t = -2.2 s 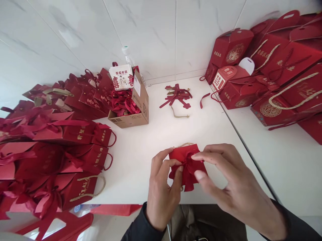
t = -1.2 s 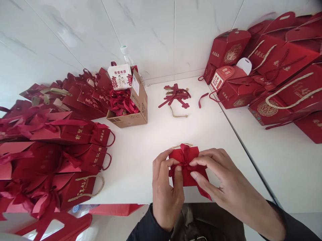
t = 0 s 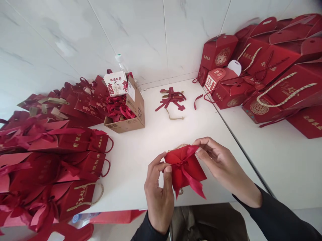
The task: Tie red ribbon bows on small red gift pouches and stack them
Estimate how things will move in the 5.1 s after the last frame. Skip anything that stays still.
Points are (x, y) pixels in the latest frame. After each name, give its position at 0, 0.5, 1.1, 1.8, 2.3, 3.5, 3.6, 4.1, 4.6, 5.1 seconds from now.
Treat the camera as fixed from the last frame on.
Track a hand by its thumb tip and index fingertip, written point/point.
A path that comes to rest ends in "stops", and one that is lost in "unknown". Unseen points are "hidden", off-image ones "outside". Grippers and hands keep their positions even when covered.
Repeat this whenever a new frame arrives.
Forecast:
red gift pouch with gold rope handles: (185, 167) (185, 169) (184, 162) (181, 164) (182, 164) (184, 162) (184, 162) (189, 163) (188, 163) (183, 160)
red satin ribbon: (184, 164) (185, 167) (191, 173) (186, 166) (181, 161) (177, 159) (177, 159) (181, 154) (183, 158) (180, 156)
left hand: (166, 166)/(172, 169) (177, 186)/(173, 153) (183, 176)/(170, 152) (174, 164)/(179, 162) (175, 162)/(176, 160) (145, 155)/(150, 160) (143, 156)/(146, 158) (169, 152)/(171, 154) (164, 153)/(170, 153) (149, 151)/(155, 150)
right hand: (195, 149)/(193, 149) (196, 185)/(196, 180) (221, 240)/outside (193, 162)/(186, 160) (189, 151)/(187, 147) (199, 146)/(199, 152) (199, 146)/(198, 150) (201, 147)/(198, 142) (199, 156)/(197, 150) (202, 151)/(199, 153)

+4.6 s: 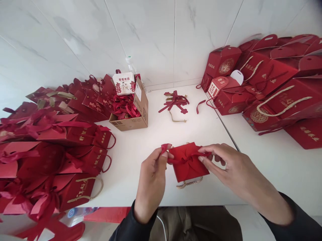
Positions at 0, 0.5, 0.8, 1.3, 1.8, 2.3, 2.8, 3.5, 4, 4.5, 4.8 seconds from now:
red gift pouch with gold rope handles: (189, 163) (185, 159) (186, 158) (186, 157) (187, 158) (184, 157) (187, 162) (196, 170) stops
red satin ribbon: (185, 157) (182, 156) (183, 153) (182, 152) (183, 152) (182, 149) (184, 151) (190, 156) (190, 155) (189, 156) (194, 158)
left hand: (168, 151)/(173, 152) (153, 149)/(159, 148) (173, 146)/(180, 148) (157, 142)/(169, 141) (181, 149)/(182, 157) (174, 147)/(177, 154) (183, 148)/(188, 158) (194, 157)/(195, 170) (189, 148)/(192, 171) (191, 154)/(195, 153) (187, 156)/(190, 159)
right hand: (200, 156)/(199, 151) (204, 152)/(201, 154) (201, 151)/(197, 149) (199, 150)/(195, 149) (188, 152)/(179, 150) (195, 146)/(190, 144) (198, 151)/(194, 151) (200, 156)/(187, 152) (194, 152)/(191, 147) (201, 154)/(194, 144) (204, 150)/(202, 153)

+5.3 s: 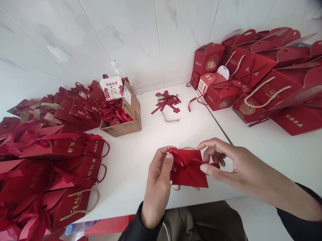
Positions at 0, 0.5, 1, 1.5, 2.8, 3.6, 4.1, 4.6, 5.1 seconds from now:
red gift pouch with gold rope handles: (189, 168) (193, 170) (196, 174) (196, 175) (193, 171) (192, 173) (191, 172) (191, 173) (189, 174)
red satin ribbon: (186, 163) (187, 161) (187, 168) (189, 159) (186, 166) (190, 167) (189, 167) (188, 169) (186, 171)
left hand: (171, 154)/(176, 154) (184, 154)/(191, 165) (197, 168)/(199, 169) (188, 157)/(193, 176) (181, 165)/(187, 159) (177, 170)/(186, 169) (168, 175)/(176, 172) (175, 177)/(176, 176) (168, 175)/(170, 177)
right hand: (201, 162)/(199, 153) (203, 161)/(199, 165) (197, 162)/(187, 163) (197, 154)/(193, 157) (192, 163)/(192, 171) (201, 158)/(200, 167) (207, 159)/(207, 166) (204, 158)/(205, 162) (205, 157)/(207, 165)

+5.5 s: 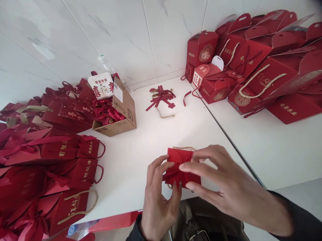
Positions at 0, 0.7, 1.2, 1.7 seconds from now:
red satin ribbon: (179, 171) (182, 172) (183, 169) (183, 166)
left hand: (173, 179)/(175, 165) (175, 173)/(179, 171) (172, 174)/(176, 173) (169, 174)/(173, 176)
right hand: (193, 176)/(184, 166) (193, 166)/(189, 167) (205, 160)/(206, 166) (193, 151)/(195, 157)

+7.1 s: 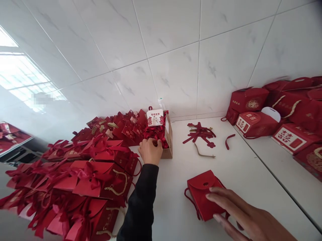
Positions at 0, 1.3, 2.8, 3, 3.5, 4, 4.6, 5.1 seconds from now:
red gift pouch with red cord handles: (206, 194) (211, 193) (215, 207) (216, 207) (217, 207) (214, 206) (208, 207) (208, 207)
long red satin ribbon: (153, 141) hidden outside outside outside outside outside outside
left hand: (157, 138)/(154, 139) (194, 198)/(198, 191) (214, 210)/(216, 199) (216, 211)/(219, 199) (216, 208)/(222, 203) (205, 201)/(209, 204) (190, 201)/(188, 192) (192, 203)/(189, 194)

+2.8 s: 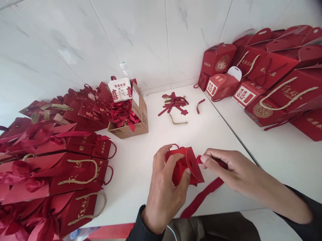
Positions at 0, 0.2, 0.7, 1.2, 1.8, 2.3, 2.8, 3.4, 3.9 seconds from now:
long red satin ribbon: (209, 187) (210, 188) (208, 190) (204, 193) (198, 196) (198, 199) (198, 199) (171, 166) (177, 165)
left hand: (184, 169)/(186, 159) (186, 169)/(188, 159) (185, 167)/(190, 161) (175, 164)/(179, 165) (162, 169)/(161, 161) (163, 170)/(161, 162) (162, 166)/(167, 168) (122, 168)/(123, 172) (123, 171)/(126, 177)
right hand: (199, 157)/(214, 173) (201, 159)/(216, 172) (198, 158)/(215, 172) (187, 162)/(180, 162) (176, 163)/(176, 170) (174, 162)/(178, 172) (169, 163)/(170, 171) (204, 170)/(199, 165) (201, 179)/(202, 186)

